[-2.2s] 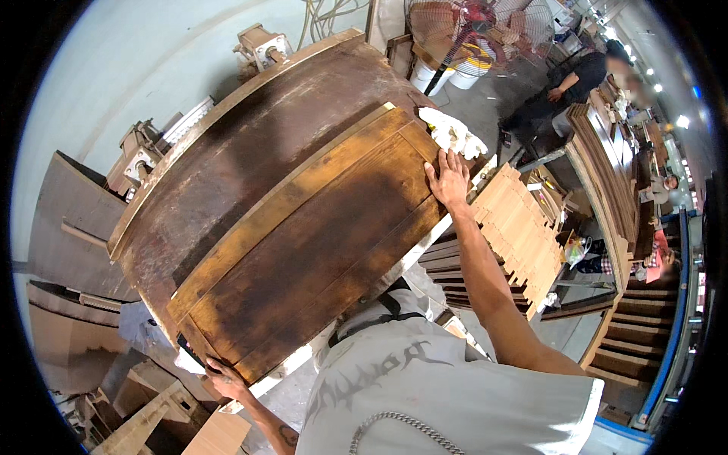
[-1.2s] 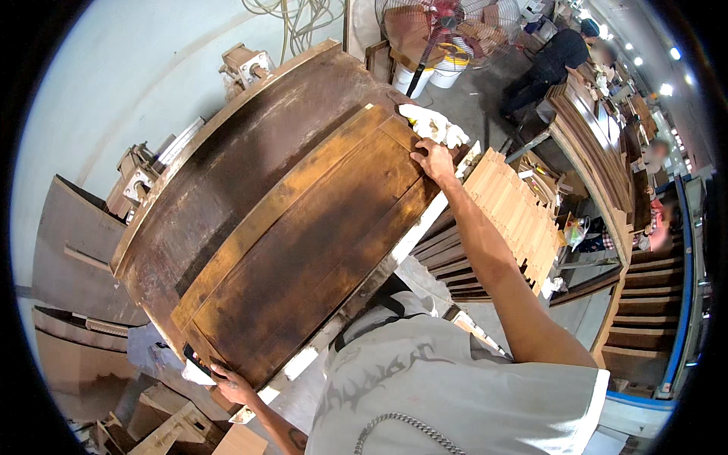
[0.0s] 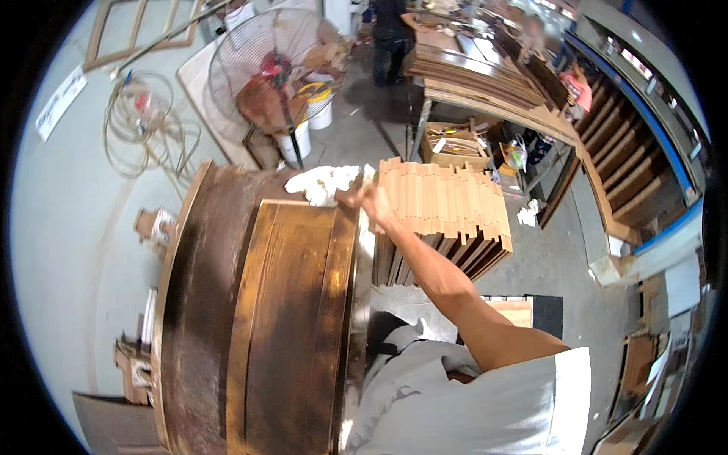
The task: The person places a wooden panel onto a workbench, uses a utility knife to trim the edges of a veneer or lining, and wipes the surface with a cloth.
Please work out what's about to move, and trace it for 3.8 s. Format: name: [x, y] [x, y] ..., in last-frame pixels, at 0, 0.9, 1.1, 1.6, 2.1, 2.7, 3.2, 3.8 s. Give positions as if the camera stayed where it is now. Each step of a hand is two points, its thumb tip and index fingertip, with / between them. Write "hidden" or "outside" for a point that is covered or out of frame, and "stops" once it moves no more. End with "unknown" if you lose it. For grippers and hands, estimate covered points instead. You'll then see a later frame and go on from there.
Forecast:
dark stained wooden door panel: hidden [482, 233] [488, 226] [555, 153] [362, 266] [206, 348] [196, 333] [211, 335]
left hand: [251, 438]/[241, 438] [430, 264]/[421, 259] [491, 254]/[485, 248] [544, 221]/[528, 204] [424, 243]/[412, 214] [224, 361]/[224, 351] [197, 355]/[215, 345] [208, 417]/[203, 427]
right hand: [353, 202]/[359, 202] [495, 216]/[486, 228] [500, 213]/[488, 222] [598, 130]/[583, 112] [526, 330]/[452, 375] [262, 215]/[250, 218] [226, 251]/[233, 258] [242, 230]/[235, 216]

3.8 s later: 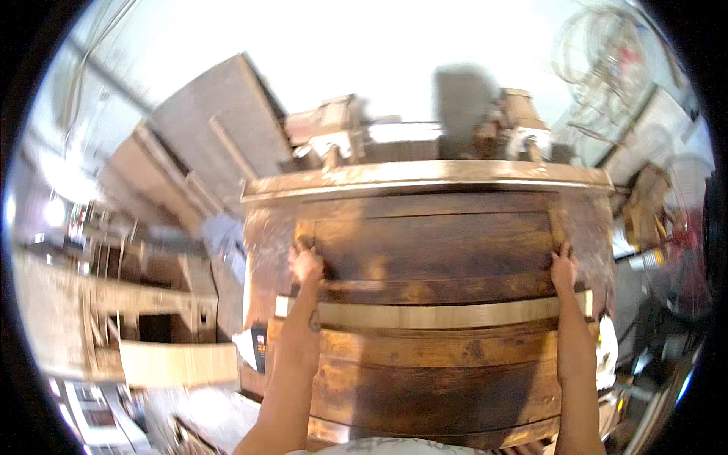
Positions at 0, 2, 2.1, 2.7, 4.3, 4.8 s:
dark stained wooden door panel: [432, 248] [440, 252] [434, 254] [446, 252] [442, 251] [408, 294]
left hand: [318, 247]/[301, 238] [319, 252]/[299, 246] [319, 251]/[299, 245] [318, 251]/[299, 245] [280, 228]/[275, 226] [236, 267]/[256, 269]
right hand: [557, 259]/[570, 244] [560, 255]/[575, 246] [561, 254]/[575, 245] [558, 254]/[574, 245] [560, 221]/[569, 221] [646, 258]/[629, 260]

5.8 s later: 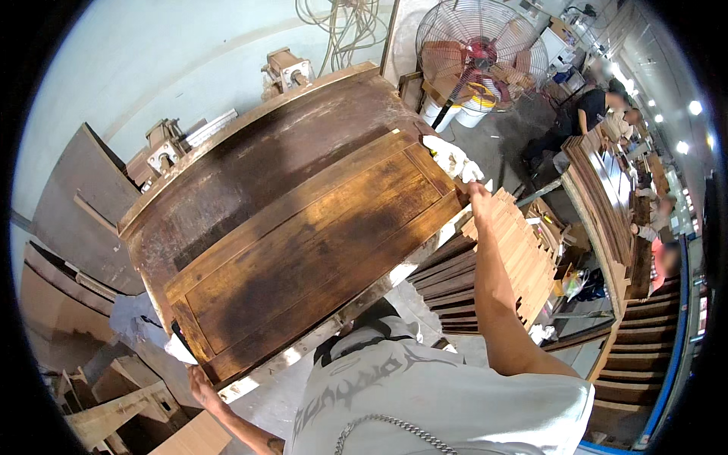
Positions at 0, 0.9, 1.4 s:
dark stained wooden door panel: [321, 253] [331, 242] [355, 220]
left hand: [197, 373]/[192, 368] [196, 357]/[193, 365] [285, 238]/[276, 239]
right hand: [473, 182]/[469, 185] [457, 175]/[453, 184] [461, 165]/[461, 164]

